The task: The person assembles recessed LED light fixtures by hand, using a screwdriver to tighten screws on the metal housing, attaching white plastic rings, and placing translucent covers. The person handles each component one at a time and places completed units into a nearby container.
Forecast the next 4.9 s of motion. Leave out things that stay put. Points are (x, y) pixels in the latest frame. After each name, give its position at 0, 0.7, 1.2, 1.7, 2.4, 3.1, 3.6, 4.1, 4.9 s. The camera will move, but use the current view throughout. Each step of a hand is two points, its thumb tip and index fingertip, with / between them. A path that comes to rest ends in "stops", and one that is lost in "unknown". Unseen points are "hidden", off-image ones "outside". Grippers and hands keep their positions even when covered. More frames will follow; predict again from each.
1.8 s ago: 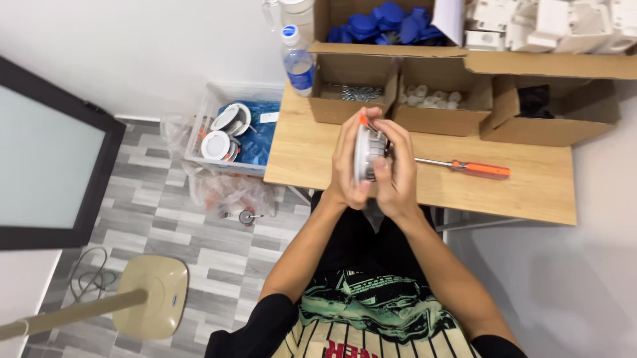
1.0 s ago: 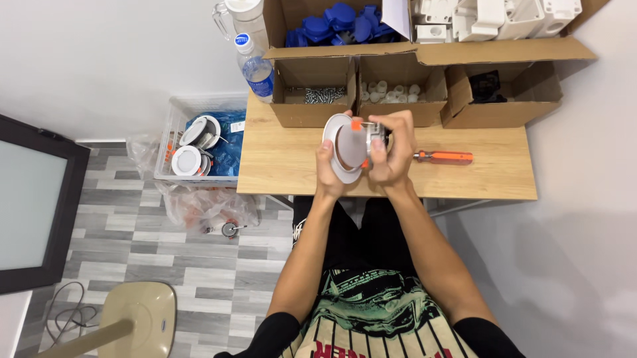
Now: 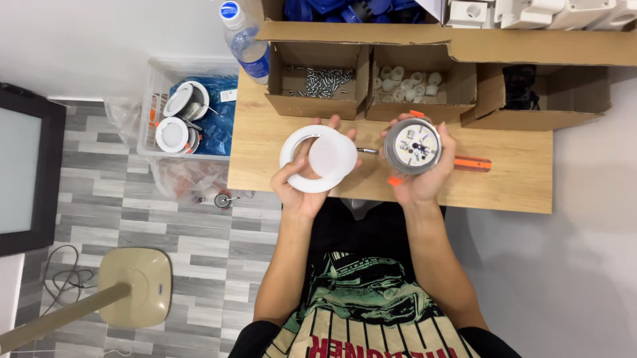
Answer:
metal LED housing with orange clips: (413, 146) (423, 158) (385, 184) (385, 176) (386, 177) (389, 177) stops
translucent round cover: (332, 156) (343, 137) stops
orange-handled screwdriver: (456, 163) (456, 163) (456, 163) (437, 156) (535, 184) (472, 168) (453, 170) (436, 168) (450, 168)
left hand: (309, 167)/(322, 122) (292, 155)/(267, 127) (404, 215)/(373, 151) (401, 206)/(380, 158) (400, 205)/(378, 161) (400, 202)/(382, 159) stops
right hand: (446, 132)/(407, 120) (467, 145)/(422, 130) (422, 172)/(394, 165) (445, 169)/(459, 149) (605, 203)/(562, 162) (516, 166)/(539, 145) (460, 194)/(483, 161) (446, 181)/(441, 170) (486, 172)/(472, 190)

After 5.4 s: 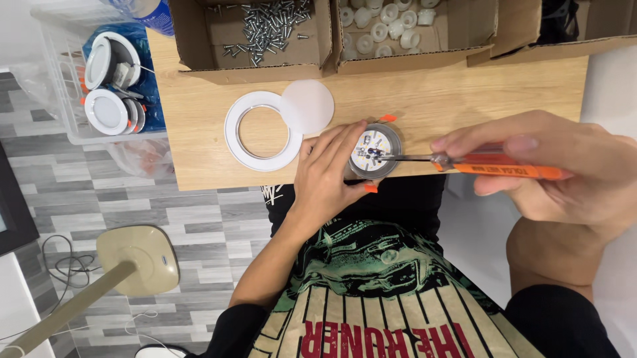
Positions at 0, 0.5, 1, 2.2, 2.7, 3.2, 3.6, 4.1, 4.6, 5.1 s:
orange-handled screwdriver: (444, 161) (425, 173) (422, 181) (424, 171) (404, 177) (406, 170) (438, 163) (451, 160) (413, 171) (418, 161)
right hand: (515, 160)/(481, 187) (441, 218)/(473, 174) (426, 216)/(466, 193) (465, 187)/(448, 181) (404, 218)/(421, 181) (405, 212)/(431, 171) (480, 210)/(459, 147) (416, 166)/(419, 153) (369, 172)/(373, 164) (378, 160)/(375, 152)

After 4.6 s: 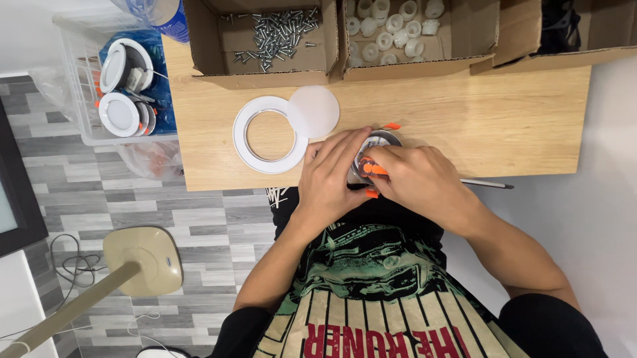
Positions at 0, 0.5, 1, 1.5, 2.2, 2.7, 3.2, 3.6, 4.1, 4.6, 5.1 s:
metal LED housing with orange clips: (376, 154) (372, 158) (376, 173) (373, 195) (375, 172) (374, 182) (374, 177) (380, 201) (397, 202) (343, 141) (348, 155)
orange-handled screwdriver: (418, 175) (423, 165) (453, 161) (442, 186) (441, 172) (430, 173) (430, 171) (433, 199) (449, 227) (451, 164) (448, 144)
left hand: (379, 186)/(370, 134) (381, 187)/(371, 134) (378, 207)/(375, 149) (376, 240)/(387, 174) (367, 195)/(357, 173) (367, 210)/(356, 175) (370, 201)/(353, 166) (374, 238)/(362, 185) (372, 226)/(383, 247) (324, 177)/(339, 187) (332, 188)/(324, 181)
right hand: (375, 175)/(379, 168) (383, 164)/(380, 156) (423, 165)/(416, 140) (393, 215)/(401, 170) (400, 183)/(431, 171) (390, 198)/(405, 161) (393, 187)/(411, 172) (393, 213)/(400, 198) (418, 234)/(425, 218) (408, 192)/(438, 163) (381, 150)/(395, 138)

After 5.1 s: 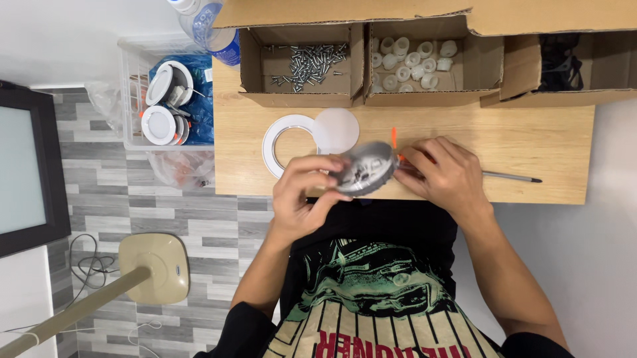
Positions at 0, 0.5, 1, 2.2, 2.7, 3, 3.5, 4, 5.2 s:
metal LED housing with orange clips: (364, 169) (368, 162) (375, 147) hidden outside stops
white plastic ring: (295, 146) (295, 146) (295, 146) (295, 146) (295, 146) (295, 146) (295, 146) (295, 146) (369, 164)
translucent round cover: (335, 130) (335, 130) (335, 130) (335, 130) (340, 134) (345, 132) (437, 93) hidden hidden
orange-handled screwdriver: (456, 167) (457, 170) (457, 172) (464, 179) (460, 171) (462, 172) (470, 174) (470, 171) (464, 178)
left hand: (349, 195)/(342, 187) (346, 178)/(341, 149) (361, 178)/(364, 175) unknown

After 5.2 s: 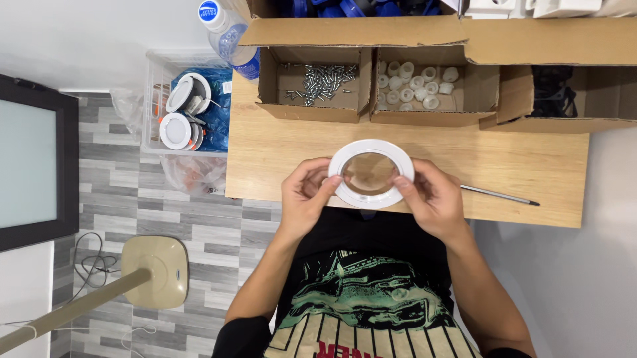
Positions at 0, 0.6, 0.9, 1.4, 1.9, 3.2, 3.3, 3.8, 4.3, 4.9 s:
white plastic ring: (371, 174) (372, 159) (364, 174) (328, 175) (349, 180) (379, 170) (377, 175) (380, 179) (378, 189) outside
left hand: (342, 183)/(336, 163) (380, 207)/(340, 140) (385, 214)/(347, 138) (303, 210)/(335, 132) (327, 193)/(347, 154) (359, 193)/(356, 166) (358, 191)/(356, 165) (355, 191)/(350, 169) (348, 192)/(347, 177) (351, 187)/(354, 185)
right hand: (397, 184)/(396, 171) (400, 184)/(397, 166) (383, 208)/(384, 184) (373, 219)/(375, 196) (380, 201)/(382, 194) (414, 186)/(422, 172) (415, 185)/(421, 173) (415, 190)/(422, 178) (414, 192)/(414, 182) outside

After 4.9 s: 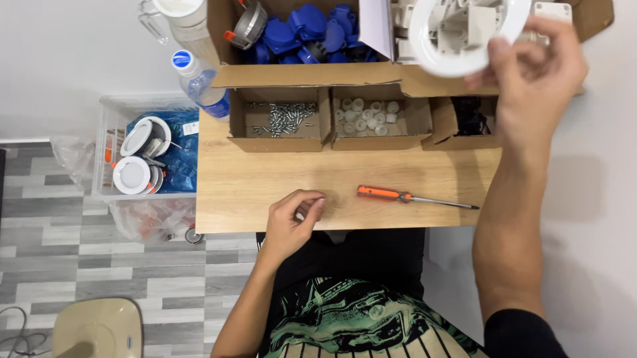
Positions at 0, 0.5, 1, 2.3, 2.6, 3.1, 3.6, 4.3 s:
white plastic ring: (468, 22) outside hidden hidden hidden (390, 17) hidden hidden
metal LED housing with orange clips: (141, 177) (141, 177) (141, 177) (132, 171) (115, 172) (228, 196) (335, 190) (356, 191)
white ring with translucent cover: (131, 175) (131, 175) (131, 175) (122, 167) (93, 168) (207, 202) (316, 193) (312, 185)
left hand: (324, 207)/(327, 205) (323, 211)/(326, 205) (299, 226)/(302, 222) (148, 158)/(96, 167) (97, 166)/(85, 159) (180, 231)/(201, 161) (323, 235)/(318, 156) (281, 190)/(313, 150)
right hand: (495, 42)/(518, 34) outside (301, 206)/(301, 199) (264, 233)/(262, 219) (267, 236)/(266, 221) (262, 240)/(263, 206) (326, 215)/(335, 175) (366, 191)/(351, 170)

